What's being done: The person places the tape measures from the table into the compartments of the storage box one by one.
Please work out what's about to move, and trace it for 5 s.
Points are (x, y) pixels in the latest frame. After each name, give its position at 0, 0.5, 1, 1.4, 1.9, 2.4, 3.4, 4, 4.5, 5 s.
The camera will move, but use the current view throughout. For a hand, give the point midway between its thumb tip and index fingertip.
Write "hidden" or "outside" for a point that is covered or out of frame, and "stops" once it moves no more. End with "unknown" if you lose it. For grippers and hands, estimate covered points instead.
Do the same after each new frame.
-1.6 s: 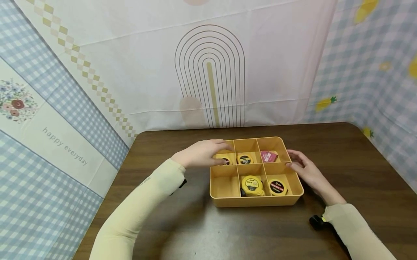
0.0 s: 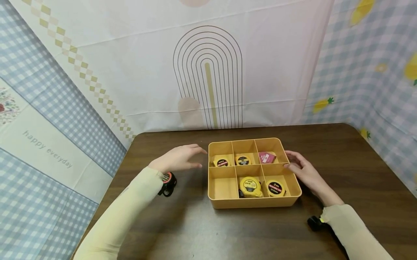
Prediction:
left hand: (206, 160) (197, 162) (186, 163) (178, 161) (174, 165) (174, 170) (172, 180) stops

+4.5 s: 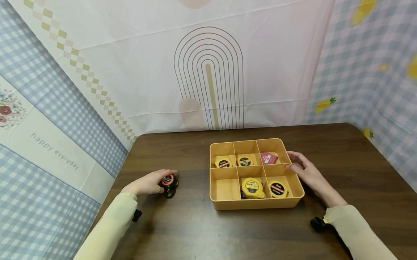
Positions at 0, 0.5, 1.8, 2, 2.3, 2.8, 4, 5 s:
black and orange tape measure: (169, 181) (169, 182) (169, 182) (169, 182) (169, 181) (168, 180) (163, 169) (160, 163)
left hand: (171, 180) (172, 183) (175, 184) (175, 184) (175, 182) (175, 182) (171, 171) (168, 165)

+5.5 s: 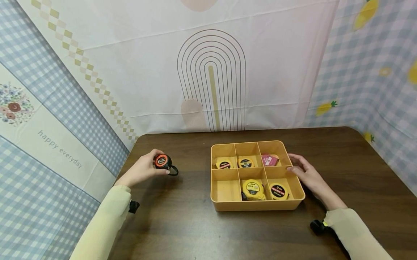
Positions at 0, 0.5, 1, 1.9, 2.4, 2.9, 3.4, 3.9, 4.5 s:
black and orange tape measure: (162, 162) (164, 161) (168, 159) (176, 154) (182, 151) (188, 147) (193, 145) (198, 145) (208, 152)
left hand: (169, 164) (171, 163) (174, 161) (183, 156) (189, 152) (194, 148) (200, 146) (204, 147) (213, 154)

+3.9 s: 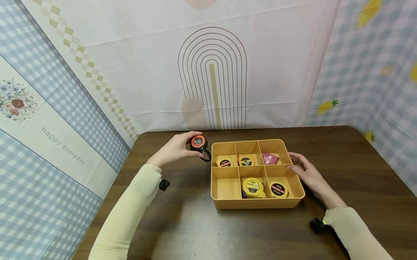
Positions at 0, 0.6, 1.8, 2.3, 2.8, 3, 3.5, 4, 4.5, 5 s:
black and orange tape measure: (198, 143) (208, 150) (219, 167) (222, 170) (225, 173) (225, 174) (227, 178) (228, 179) (228, 179) (226, 183)
left hand: (205, 145) (214, 153) (223, 168) (227, 173) (229, 175) (229, 176) (231, 180) (232, 180) (232, 180) (232, 177)

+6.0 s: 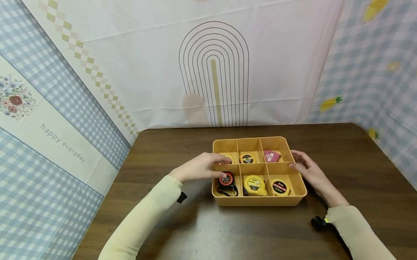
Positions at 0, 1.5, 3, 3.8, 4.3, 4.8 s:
left hand: (230, 169) (219, 161) stops

